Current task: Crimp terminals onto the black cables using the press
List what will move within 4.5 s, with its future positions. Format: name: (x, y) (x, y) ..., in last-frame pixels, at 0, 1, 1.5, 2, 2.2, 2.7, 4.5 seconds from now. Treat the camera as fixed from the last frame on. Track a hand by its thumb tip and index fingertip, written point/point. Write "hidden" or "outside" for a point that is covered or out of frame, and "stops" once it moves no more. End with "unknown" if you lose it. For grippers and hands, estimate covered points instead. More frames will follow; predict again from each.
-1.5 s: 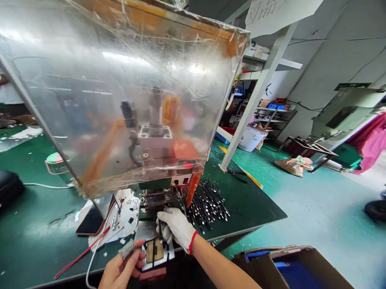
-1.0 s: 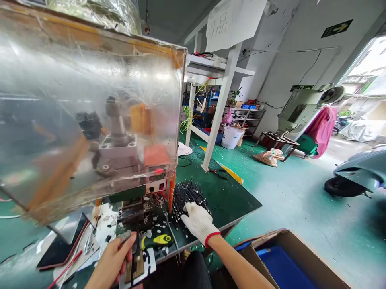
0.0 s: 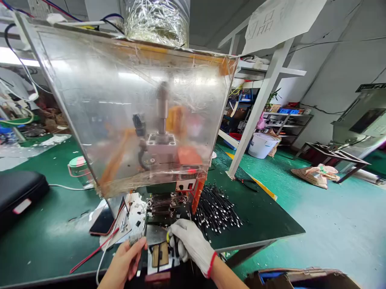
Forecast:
grey hand switch with white cord: (135, 238) (133, 247) (147, 238) (159, 231) (159, 229) (138, 235) hidden
bunch of black cables: (142, 249) (139, 259) (150, 251) (160, 245) (159, 242) (135, 244) hidden
black cable: (176, 243) (183, 240) hidden hidden hidden hidden hidden
left hand: (148, 234)/(146, 250) (145, 250)/(144, 259) unknown
right hand: (172, 228)/(170, 235) (169, 223)/(172, 231) (203, 282)/outside (202, 205)/(203, 207) (205, 199)/(205, 204) (173, 229)/(173, 235) (223, 199)/(221, 201)

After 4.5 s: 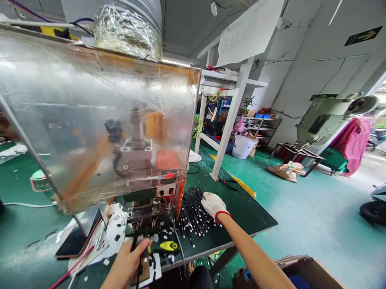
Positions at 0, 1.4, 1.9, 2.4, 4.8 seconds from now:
grey hand switch with white cord: hidden (91, 275) (124, 267) (130, 248) hidden
bunch of black cables: hidden (82, 286) (120, 278) (121, 255) hidden
black cable: hidden (146, 250) (144, 278) hidden hidden
left hand: (152, 238)/(146, 247) (101, 269)/outside (133, 287)/outside (139, 246)/(137, 252) unknown
right hand: (205, 200)/(204, 203) (143, 228)/(144, 237) (153, 273)/(156, 281) (205, 200)/(204, 203) (194, 214)/(190, 215)

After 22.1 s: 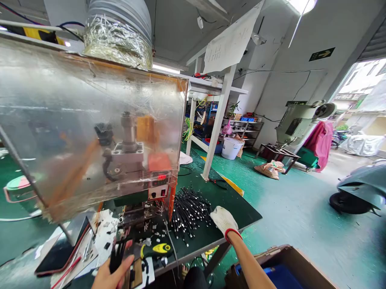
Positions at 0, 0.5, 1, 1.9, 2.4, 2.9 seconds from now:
bunch of black cables: (116, 257) (112, 255) (101, 272) outside (99, 270) (118, 254)
black cable: hidden (210, 201) (155, 252) (130, 261) hidden hidden
left hand: (132, 251)/(132, 246) (128, 246)/(132, 260) (118, 260)/(123, 277) (96, 278)/outside unknown
right hand: (213, 215)/(214, 217) (206, 205)/(208, 205) (148, 238)/(152, 248) (131, 229)/(135, 239) (171, 208)/(174, 216) (211, 208)/(211, 210)

